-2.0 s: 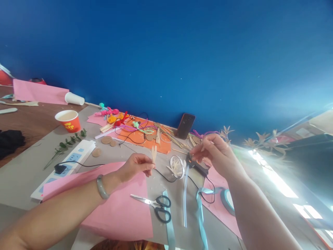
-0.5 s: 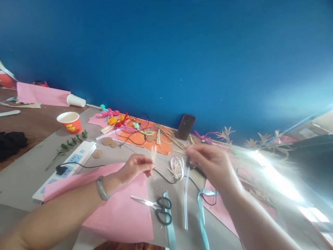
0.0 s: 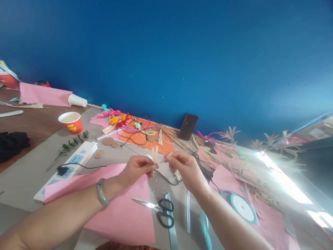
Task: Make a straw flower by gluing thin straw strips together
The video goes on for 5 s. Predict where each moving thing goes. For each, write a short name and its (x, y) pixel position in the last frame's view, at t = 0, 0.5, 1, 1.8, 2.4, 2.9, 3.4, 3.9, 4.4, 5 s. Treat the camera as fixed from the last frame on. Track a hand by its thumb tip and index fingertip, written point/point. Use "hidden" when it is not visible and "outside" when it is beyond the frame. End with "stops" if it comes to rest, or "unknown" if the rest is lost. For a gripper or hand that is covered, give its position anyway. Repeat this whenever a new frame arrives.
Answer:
thin straw strip: (166, 157) (165, 158) (161, 160) (160, 161) (159, 162) (163, 161) stops
right hand: (166, 155)/(165, 161) (164, 157)/(167, 160) (162, 157)/(165, 161) (160, 158)/(164, 162) (160, 159)/(162, 162) (165, 158)/(167, 162) (163, 161)/(166, 163) stops

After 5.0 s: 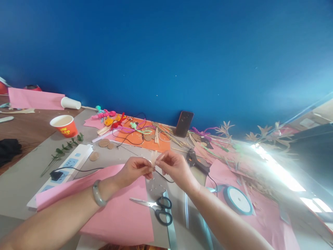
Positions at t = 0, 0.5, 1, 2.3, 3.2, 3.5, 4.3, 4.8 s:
left hand: (154, 168)/(153, 171) (153, 165)/(152, 168) (152, 165)/(152, 167) (153, 167)/(153, 170) (153, 167)/(154, 171) (152, 165)/(153, 168) (152, 164)/(152, 168) (151, 161)/(151, 165)
right hand: (156, 160)/(159, 162) (164, 162)/(166, 162) (174, 166)/(173, 173) (155, 163)/(156, 168) (154, 162)/(156, 169) (154, 162)/(156, 169) (155, 161)/(154, 169) (192, 157)/(192, 158)

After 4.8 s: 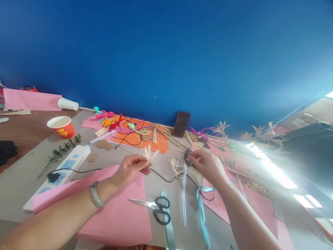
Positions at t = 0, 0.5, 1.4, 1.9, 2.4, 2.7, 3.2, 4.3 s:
black hot glue gun: (188, 158) (193, 161) (179, 166) (161, 169) (161, 169) (161, 169) (164, 168) (166, 171)
right hand: (189, 157)/(189, 158) (197, 166)/(195, 159) (183, 168)/(181, 177) (172, 174)/(171, 184) (169, 174)/(173, 189) (168, 174)/(173, 191) (168, 174)/(172, 191) (168, 176)/(173, 194)

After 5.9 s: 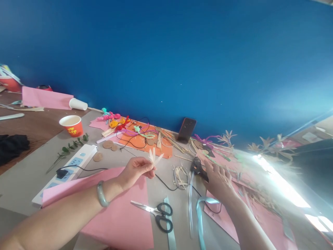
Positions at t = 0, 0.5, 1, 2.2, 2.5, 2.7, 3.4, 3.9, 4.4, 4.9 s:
right hand: (204, 174)/(201, 161) (160, 167)/(158, 168) (159, 166)/(158, 171) (155, 166)/(152, 166) (156, 166)/(151, 164) (156, 166)/(151, 166) (156, 168)/(153, 170) (156, 168)/(153, 170) stops

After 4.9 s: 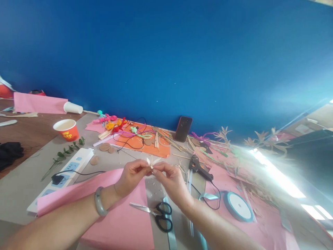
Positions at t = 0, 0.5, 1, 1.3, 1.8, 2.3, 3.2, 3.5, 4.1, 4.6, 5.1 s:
pale straw flower: (151, 162) (151, 163) (151, 163) (150, 160) (151, 160) (153, 164) (152, 170) (153, 170) (154, 180) (157, 183) (154, 178)
left hand: (150, 168)/(150, 172) (150, 168)/(150, 172) (150, 168)/(150, 171) (149, 165)/(150, 167) (151, 166)/(150, 168) (151, 169)/(151, 171) (150, 170)/(150, 173) (151, 171)/(151, 176) (155, 178)/(155, 181) (154, 183)/(155, 187) (155, 178)/(154, 182)
right hand: (153, 170)/(150, 173) (153, 169)/(151, 173) (153, 170)/(151, 172) (153, 168)/(149, 168) (156, 169)/(152, 169) (158, 172)/(161, 172) (156, 183)/(147, 180) (156, 192)/(164, 180) (153, 170)/(154, 171) (148, 170)/(151, 172) (150, 157)/(153, 161)

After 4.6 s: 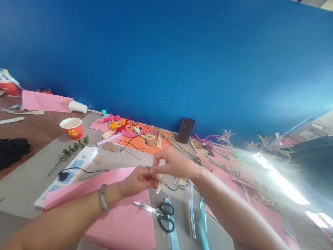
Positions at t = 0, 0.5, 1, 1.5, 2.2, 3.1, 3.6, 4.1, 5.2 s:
pale straw flower: (160, 183) (158, 179) (158, 177) (157, 167) (157, 165) (158, 177) (154, 163) (155, 161) (152, 156)
thin straw strip: hidden hidden (166, 175) (163, 166) hidden hidden hidden (160, 160) (157, 154)
left hand: (158, 183)/(158, 187) (159, 179)/(158, 183) (158, 178)/(159, 180) (155, 171)/(156, 174) (155, 170)/(156, 173) (158, 176)/(158, 178) (154, 168)/(153, 171) (153, 168)/(152, 169) (152, 163)/(151, 164)
right hand: (153, 170)/(155, 173) (155, 158)/(157, 162) (158, 165)/(164, 168) (171, 148)/(164, 158) (161, 163)/(163, 165) (153, 169)/(151, 136) (155, 172)/(175, 153) (153, 184)/(151, 183) (230, 150)/(220, 165)

